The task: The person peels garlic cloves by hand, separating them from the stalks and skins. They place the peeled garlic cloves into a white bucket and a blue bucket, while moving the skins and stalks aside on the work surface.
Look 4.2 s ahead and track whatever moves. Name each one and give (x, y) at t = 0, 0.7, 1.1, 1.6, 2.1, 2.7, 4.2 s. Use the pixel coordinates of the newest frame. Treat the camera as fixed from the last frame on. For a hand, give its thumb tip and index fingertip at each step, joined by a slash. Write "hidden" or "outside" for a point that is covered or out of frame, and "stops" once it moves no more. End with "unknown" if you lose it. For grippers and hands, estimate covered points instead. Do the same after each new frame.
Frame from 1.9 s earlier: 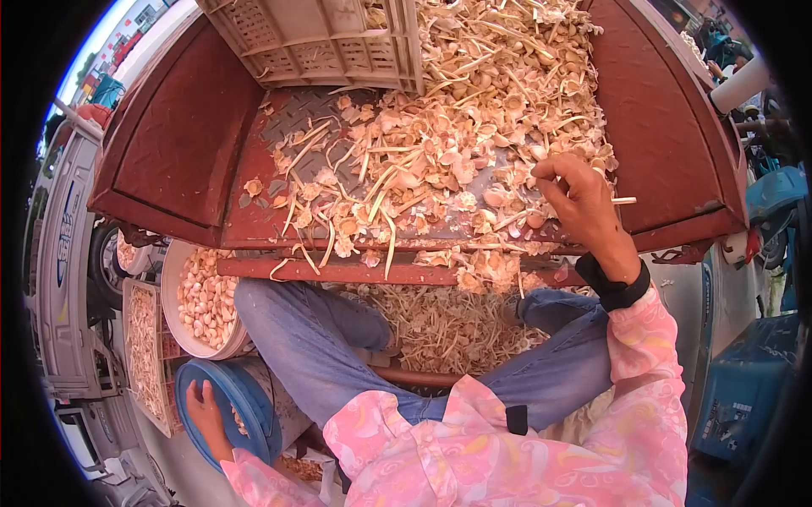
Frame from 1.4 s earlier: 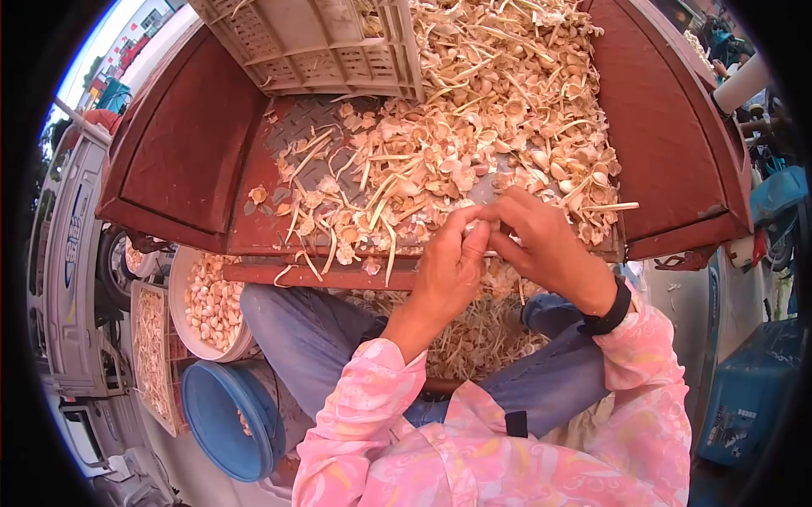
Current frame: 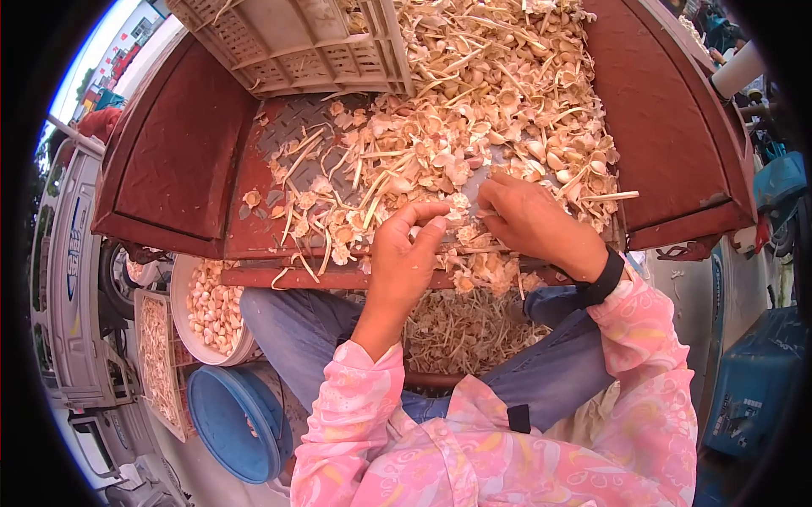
pale garlic clove: hidden hidden hidden (449, 247) (486, 311) (559, 451) (195, 306)
left hand: (440, 222)/(443, 207) (184, 274)/(187, 263) (395, 241)/(395, 214) (431, 248)/(446, 230) outside (547, 447)/(572, 446) (171, 283)/(183, 273)
right hand: (492, 212)/(489, 200) (485, 170)/(479, 163) (467, 201)/(467, 193) (519, 184)/(516, 175) (539, 178)/(538, 172) (515, 154)/(509, 147) (535, 161)/(529, 150)

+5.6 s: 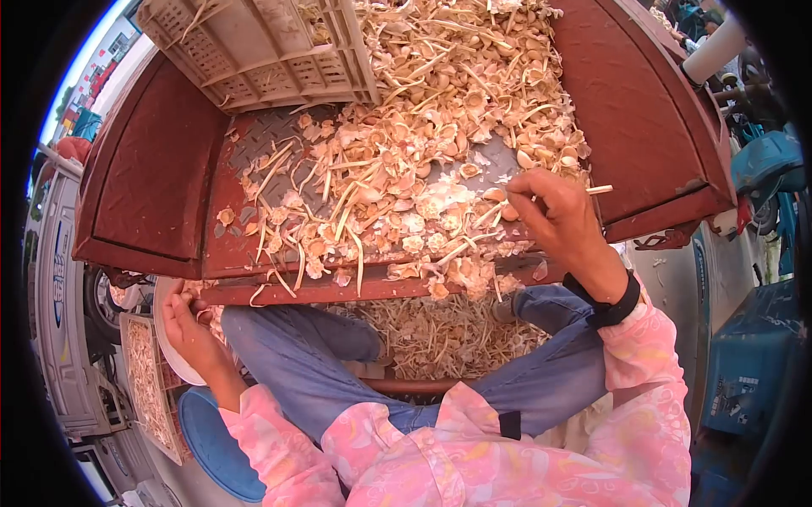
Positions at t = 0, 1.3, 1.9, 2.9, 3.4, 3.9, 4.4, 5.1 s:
left hand: (174, 294)/(182, 281) (435, 209)/(446, 202) (458, 222)/(458, 222) (262, 241)/(260, 216) (380, 227)/(384, 199) (386, 221)/(377, 212) (381, 225)/(382, 217) (409, 247)/(430, 243)
right hand: (516, 199)/(518, 194) (514, 200)/(515, 185) (467, 235)/(475, 216) (417, 205)/(405, 195) (459, 195)/(450, 180) (439, 182)/(422, 168) (438, 203)/(430, 189) (435, 237)/(431, 225)

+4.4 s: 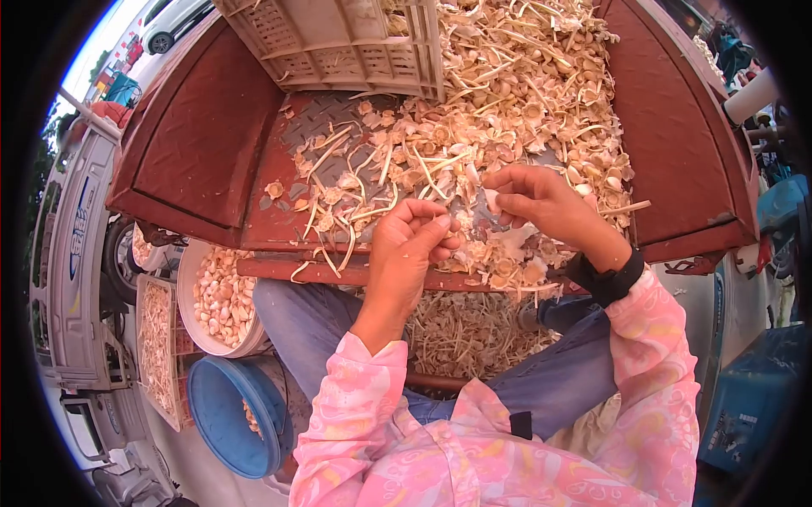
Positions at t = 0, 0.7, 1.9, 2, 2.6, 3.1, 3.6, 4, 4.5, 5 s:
white garlic clove: (492, 200) hidden hidden (294, 350) hidden hidden hidden hidden hidden hidden
left hand: (444, 218)/(445, 210) (467, 242)/(485, 241) outside/(532, 496) (256, 344)/(299, 319) (428, 306)/(444, 290) (249, 486)/(248, 485) (178, 406)/(173, 395) (445, 235)/(441, 215) (446, 192)/(447, 174) (457, 195)/(452, 173)
right hand: (498, 204)/(490, 190) (494, 235)/(490, 224) (517, 197)/(505, 186) (515, 196)/(502, 183) (437, 323)/(420, 292) (511, 148)/(500, 121) (514, 180)/(502, 166) (475, 199)/(469, 181) (495, 190)/(485, 177) (479, 187)/(471, 165)

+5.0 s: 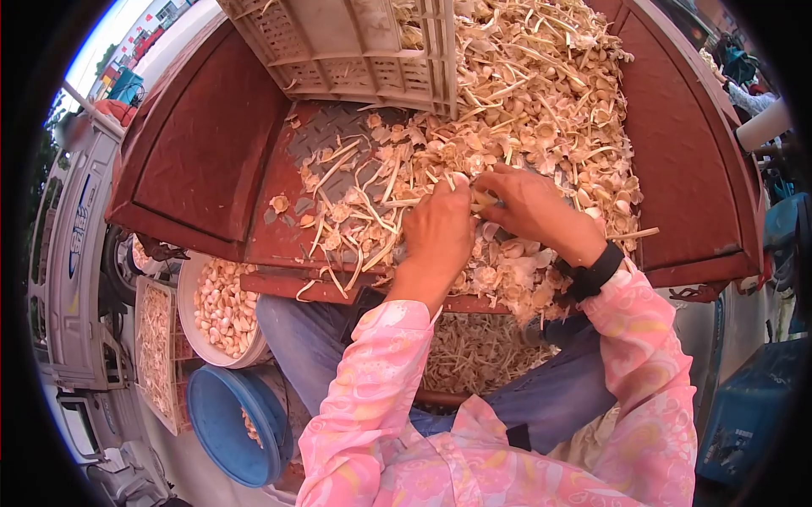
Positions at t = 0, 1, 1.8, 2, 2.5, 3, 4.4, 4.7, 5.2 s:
long cream garlic clove: (482, 198) (501, 194) (405, 287) (363, 279) hidden hidden hidden hidden hidden
left hand: (467, 218)/(463, 195) (420, 247)/(410, 212) (419, 256)/(451, 241) (355, 258)/(384, 236) (376, 259)/(377, 246) (460, 208)/(500, 205) outside outside (467, 275)/(482, 252)
right hand: (490, 210)/(483, 187) (511, 182)/(492, 179) (488, 172)/(487, 178) (508, 165)/(505, 175) (490, 223)/(495, 213) (480, 216)/(492, 215) (529, 188)/(530, 185) (516, 208)/(516, 202) (497, 234)/(498, 228)

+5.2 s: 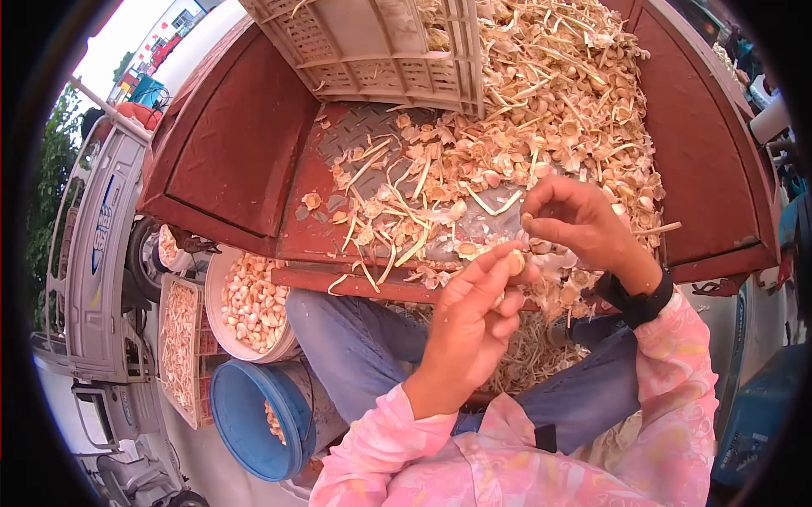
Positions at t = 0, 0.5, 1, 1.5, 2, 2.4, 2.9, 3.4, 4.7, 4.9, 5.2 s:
cream garlic clove: (515, 262) (228, 328) hidden hidden hidden hidden hidden hidden hidden hidden hidden
round white garlic clove: hidden hidden hidden hidden hidden hidden hidden (574, 219) (524, 241) (511, 242) (554, 425)
left hand: (499, 264)/(513, 244) (207, 315)/(219, 300) (235, 359)/(228, 350) (546, 222)/(536, 206) (532, 269)/(560, 269) (213, 278)/(216, 269) (533, 237)/(535, 219) (544, 229)/(544, 217) (478, 260)/(474, 238) (502, 244)/(510, 228) (532, 432)/(565, 408)
right hand: (527, 226)/(528, 220) (243, 287)/(243, 266) (573, 201)/(569, 189) (559, 223)/(555, 202) (579, 221)/(578, 215) (576, 249)/(571, 234) (581, 226)/(580, 220) (580, 228)/(574, 218) (528, 246)/(524, 222) (522, 251)/(519, 237) (483, 173)/(465, 146)

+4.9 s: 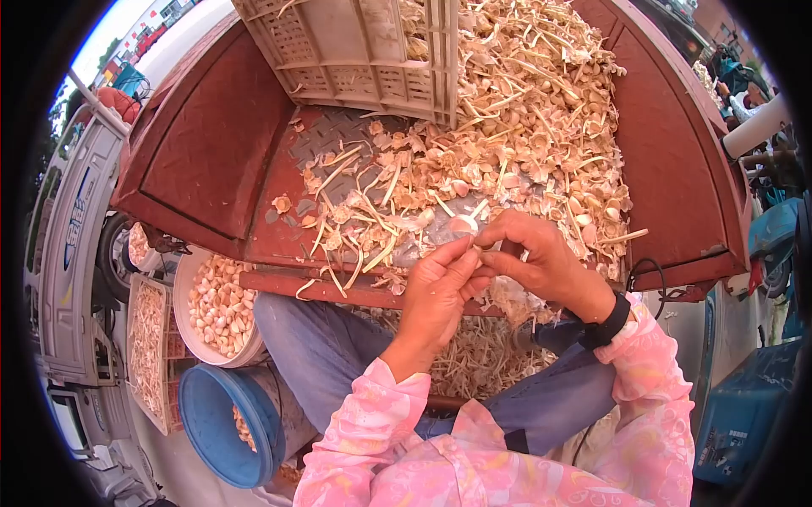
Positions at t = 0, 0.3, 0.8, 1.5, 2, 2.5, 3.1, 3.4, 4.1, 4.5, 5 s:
round white garlic clove: (477, 250) (523, 422) hidden hidden (418, 245) (393, 259) hidden hidden hidden hidden hidden
pink garlic clove: hidden hidden (459, 206) (453, 226) (406, 265) (386, 278) hidden hidden hidden hidden hidden
pale yellow garlic clove: hidden hidden hidden hidden hidden hidden hidden hidden (460, 211) (469, 221) (484, 243)
left hand: (469, 252)/(477, 237) (502, 430)/(533, 407) outside (429, 240)/(438, 225) (400, 238)/(424, 227) (373, 248)/(404, 241) (194, 276)/(197, 261) (318, 254)/(338, 245) (404, 211)/(401, 198) (452, 224)/(457, 227) (469, 252)/(470, 254)
right hand: (488, 259)/(486, 245) (452, 182)/(436, 155) (490, 217)/(483, 195) (465, 236)/(457, 214) (465, 176)/(464, 171) (470, 208)/(462, 203) (455, 206)/(461, 207) (420, 224)/(412, 212) (471, 205)/(459, 200) (475, 218)/(466, 212) (484, 246)/(481, 243)

